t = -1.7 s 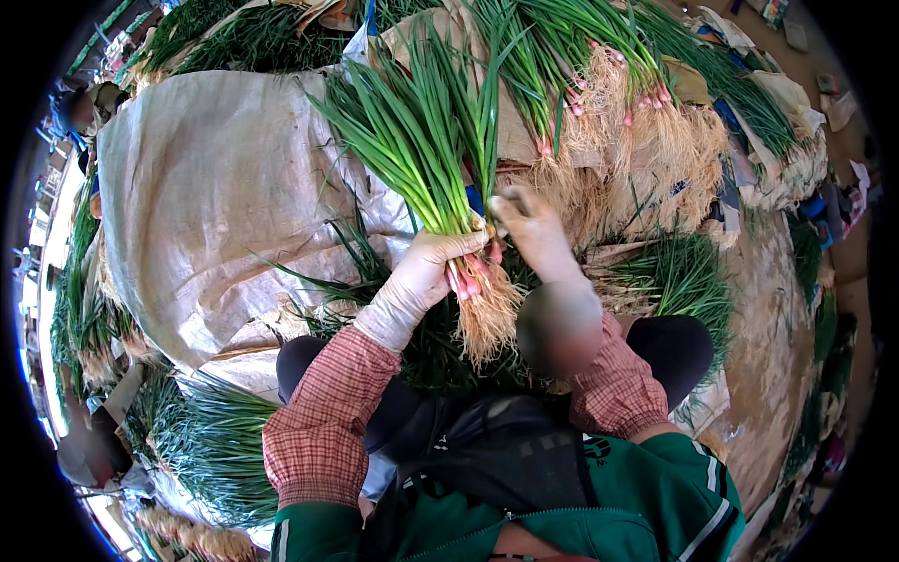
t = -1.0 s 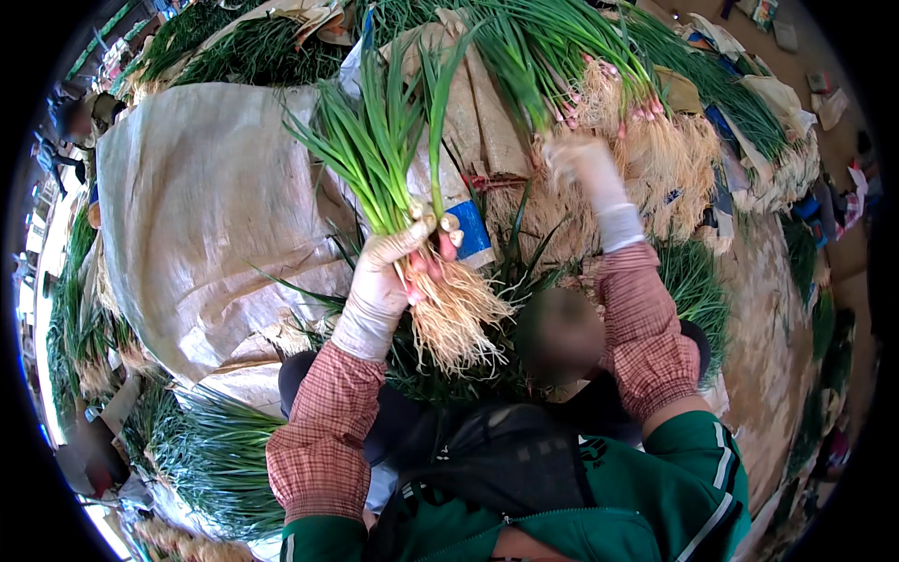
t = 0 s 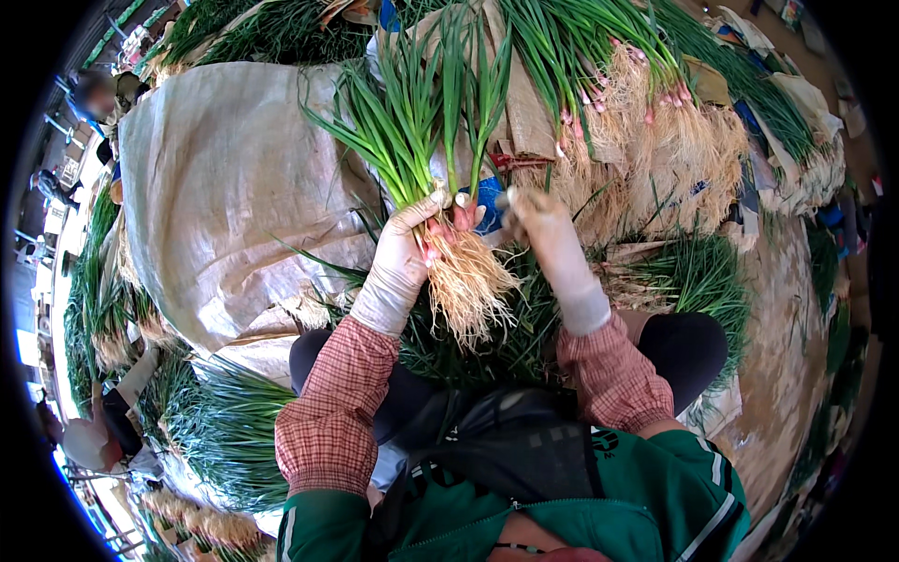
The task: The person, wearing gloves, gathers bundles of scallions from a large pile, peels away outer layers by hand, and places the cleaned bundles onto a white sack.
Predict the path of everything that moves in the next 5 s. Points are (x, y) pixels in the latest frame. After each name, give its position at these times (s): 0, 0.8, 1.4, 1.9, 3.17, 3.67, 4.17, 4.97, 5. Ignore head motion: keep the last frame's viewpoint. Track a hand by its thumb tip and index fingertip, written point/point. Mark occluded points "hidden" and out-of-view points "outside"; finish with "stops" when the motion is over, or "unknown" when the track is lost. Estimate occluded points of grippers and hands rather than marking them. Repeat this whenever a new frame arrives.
bunch of scallions with pink bulbs: (417, 185) (427, 192) (425, 182) (442, 187) (426, 184) (440, 160) (454, 186) stops
single scallion: (478, 155) (505, 157) hidden hidden hidden hidden hidden hidden hidden
left hand: (437, 195)/(457, 192) (446, 205)/(461, 205) (453, 200)/(477, 199) (473, 206)/(487, 208) (450, 180)/(473, 174) (462, 179)/(483, 158) (495, 229)/(499, 222) (492, 229)/(499, 217) (485, 226)/(495, 215)
right hand: (504, 203)/(497, 211) (504, 177)/(488, 192) (643, 53)/(646, 53) (526, 204)/(517, 215) (566, 263)/(559, 252) (582, 151)/(581, 151) (502, 200)/(499, 200) (595, 162)/(582, 160) (636, 157)/(622, 151)

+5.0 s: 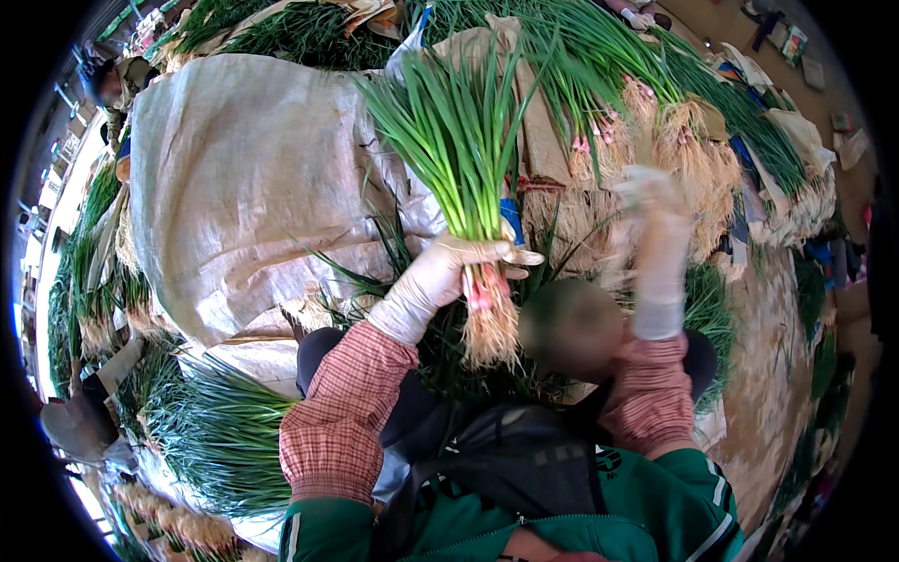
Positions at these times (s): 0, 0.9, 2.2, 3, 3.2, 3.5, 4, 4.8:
bunch of scallions with pink bulbs: (471, 204) (464, 185) (471, 194) (454, 205) (449, 213) (473, 224) (451, 199) (447, 192)
left hand: (502, 241)/(510, 232) (498, 222)/(516, 213) (497, 221)/(513, 221) (465, 225)/(483, 222) (447, 229)/(468, 223) (491, 255)/(506, 243) (462, 219)/(488, 206) (468, 222)/(476, 199)
right hand: (641, 185)/(627, 179) (557, 132)/(563, 133) (544, 213)/(546, 215) (504, 207)/(489, 206) (483, 258)/(476, 260) (555, 224)/(555, 229) (601, 126)/(601, 128) (520, 212)/(517, 227)

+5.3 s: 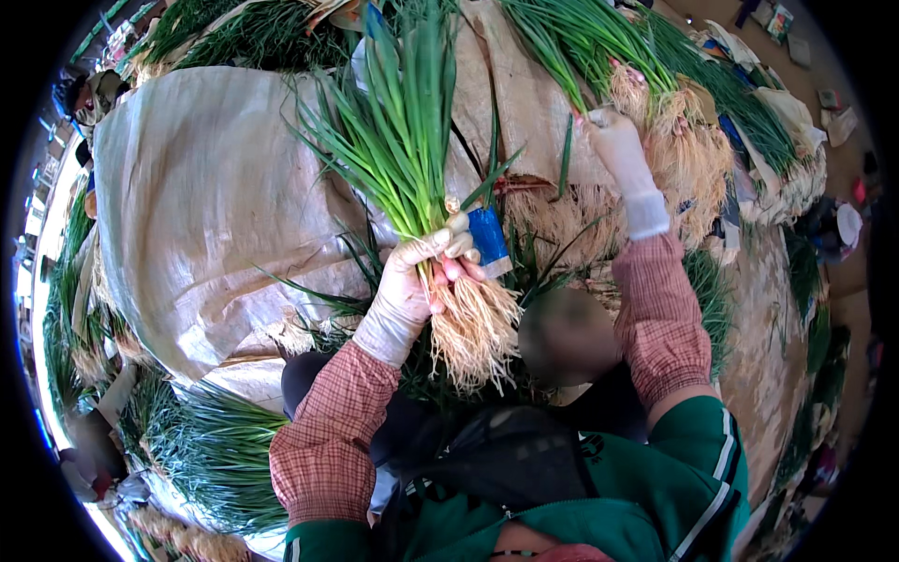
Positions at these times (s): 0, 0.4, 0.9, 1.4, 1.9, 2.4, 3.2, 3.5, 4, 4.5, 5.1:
bunch of scallions with pink bulbs: (414, 204) (444, 216) (443, 213) (431, 206) (455, 212) (447, 220) (437, 212) (418, 194) (440, 199) (449, 207) (425, 212)
single scallion: hidden hidden hidden hidden hidden hidden hidden hidden (573, 81) (587, 146) (587, 146)
left hand: (441, 238)/(455, 216) (474, 242)/(483, 226) (471, 241)/(477, 228) (440, 235)/(461, 226) (484, 250)/(495, 233) (484, 263)/(491, 231) (467, 250)/(476, 216) (440, 231)/(460, 203) (468, 241)/(489, 226) (477, 238)/(491, 222) (443, 249)/(465, 223)
right hand: (584, 123)/(582, 121) (510, 214)/(512, 221) (500, 205)/(482, 203) (599, 128)/(598, 123) (513, 213)/(500, 219) (527, 202)/(523, 189) (720, 143)/(704, 132) (644, 74)/(636, 72) (593, 107)/(595, 108) (512, 202)/(503, 192) (557, 215)/(553, 214)

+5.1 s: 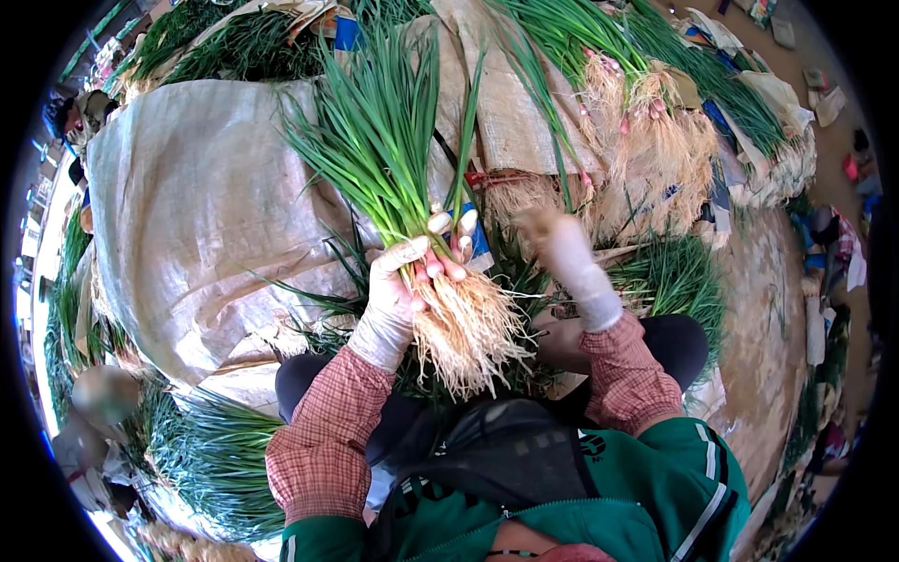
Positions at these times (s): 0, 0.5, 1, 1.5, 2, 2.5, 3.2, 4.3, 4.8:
bunch of scallions with pink bulbs: (400, 208) (416, 222) (392, 223) (374, 201) (412, 213) (406, 217) (402, 200) (364, 194) (330, 203)
loose heap of scallions: (590, 56) (590, 56) (590, 56) (590, 56) (590, 56) (590, 56) (590, 56) (561, 62) (514, 90)
left hand: (419, 243)/(440, 216) (440, 254)/(462, 226) (400, 276)/(428, 233) (383, 229)/(414, 207) (435, 243)/(458, 218) (424, 254)/(449, 221) (409, 252)/(432, 227) (368, 264)/(394, 211) (334, 253)/(358, 208)
right hand: (536, 205)/(532, 204) (497, 235)/(500, 240) (471, 253)/(467, 260) (575, 92)/(577, 92) (491, 247)/(482, 252) (468, 270)/(469, 277) (645, 85)/(650, 76) (564, 97)/(582, 66) (622, 82)/(629, 58)

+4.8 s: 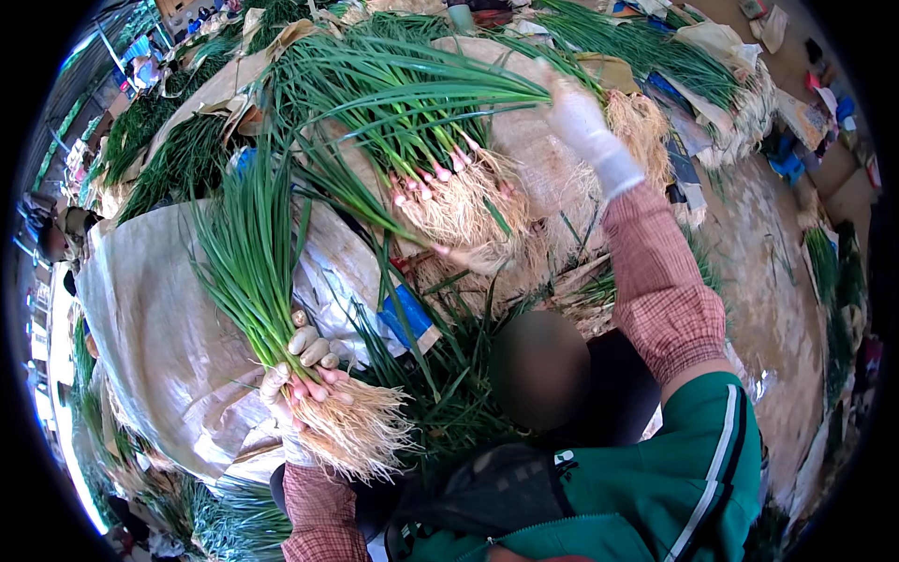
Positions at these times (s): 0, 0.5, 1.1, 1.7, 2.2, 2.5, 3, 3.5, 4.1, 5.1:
bunch of scallions with pink bulbs: (271, 326) (271, 294) (326, 259) (309, 329) (325, 377) (331, 377) (304, 395) (340, 373) (335, 374) (345, 365)
left hand: (282, 369)/(298, 321) (290, 342)/(305, 296) (357, 304)/(361, 282) (326, 364)/(339, 317) (344, 398)/(361, 353) (357, 399)/(379, 371) (323, 423)/(332, 380) (357, 394)/(384, 362) (348, 403)/(373, 352) (385, 385)/(385, 356)
right hand: (543, 102)/(545, 72) (599, 33)/(600, 33) (590, 65)/(588, 58) (493, 138)/(500, 122) (426, 239)/(435, 210) (401, 342)/(399, 362) (436, 407)/(431, 381) (412, 347)/(424, 335) (472, 244)/(475, 242) (399, 338)/(398, 343)

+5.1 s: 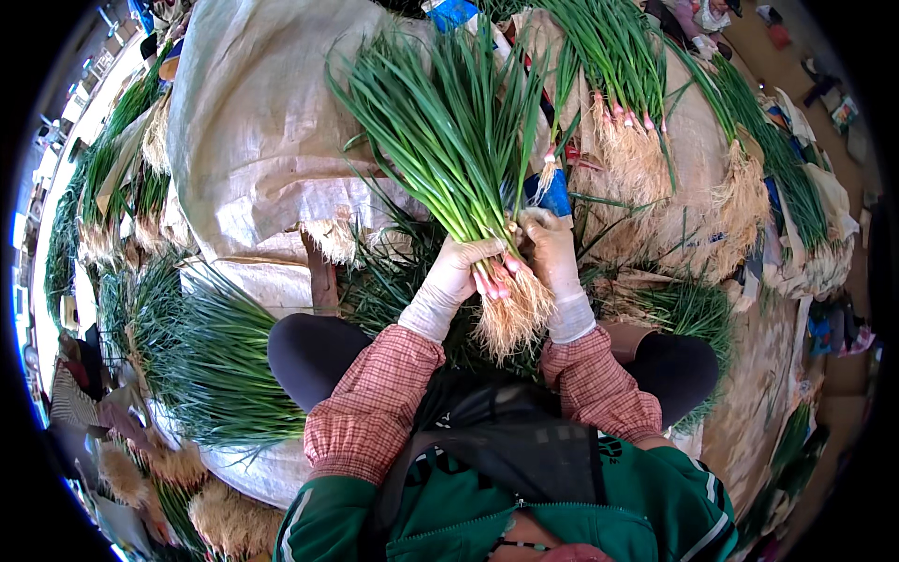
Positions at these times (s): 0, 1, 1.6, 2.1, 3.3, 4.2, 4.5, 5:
bunch of scallions with pink bulbs: (468, 204) (454, 194) (465, 196) (393, 221) (415, 234) (468, 71) (442, 46) (268, 76)
left hand: (501, 240)/(506, 219) (460, 228)/(502, 209) (476, 225)/(510, 219) (387, 253)/(427, 231) (405, 268)/(454, 253) (467, 29)/(500, 17) outside (126, 108)/(153, 71)
right hand: (526, 212)/(518, 217) (623, 124)/(631, 131) (529, 199)/(516, 202) (450, 311)/(448, 310) (470, 250)/(464, 264) (590, 181)/(565, 179) (538, 282)/(547, 241) (413, 243)/(408, 221)

